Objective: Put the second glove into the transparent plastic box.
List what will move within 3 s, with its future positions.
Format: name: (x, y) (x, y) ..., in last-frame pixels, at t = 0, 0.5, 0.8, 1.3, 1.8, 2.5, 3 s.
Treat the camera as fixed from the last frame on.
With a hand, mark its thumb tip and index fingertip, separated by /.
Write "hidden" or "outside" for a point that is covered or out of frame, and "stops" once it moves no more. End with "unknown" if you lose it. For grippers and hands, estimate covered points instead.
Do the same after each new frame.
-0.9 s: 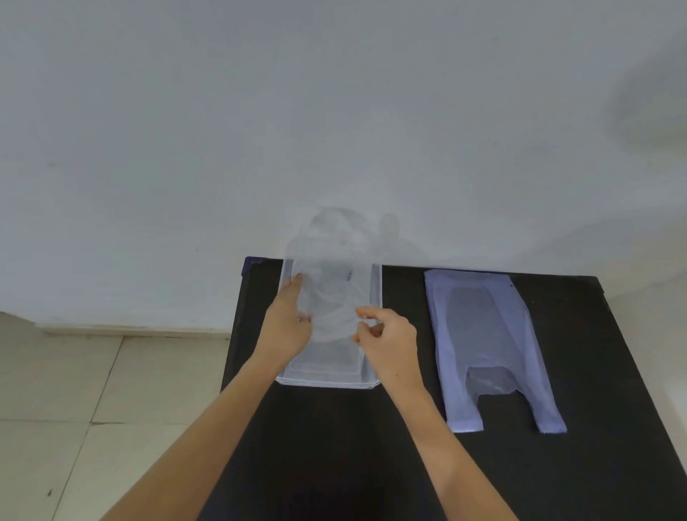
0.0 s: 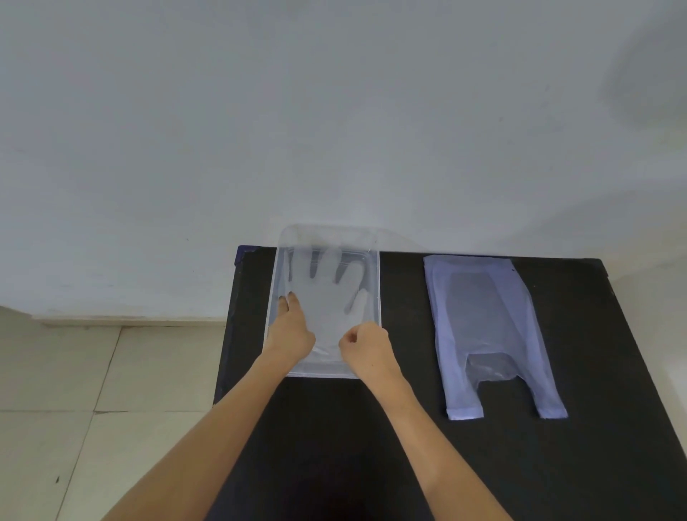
left hand: (306, 331)/(292, 291) (314, 327)/(313, 294) (310, 336)/(316, 299) (320, 349)/(336, 301) (345, 349)/(349, 352) (313, 342)/(314, 348) (347, 347)/(352, 346)
right hand: (349, 342)/(355, 353) (343, 345)/(344, 357) (355, 339)/(352, 342) (380, 330)/(381, 316) stops

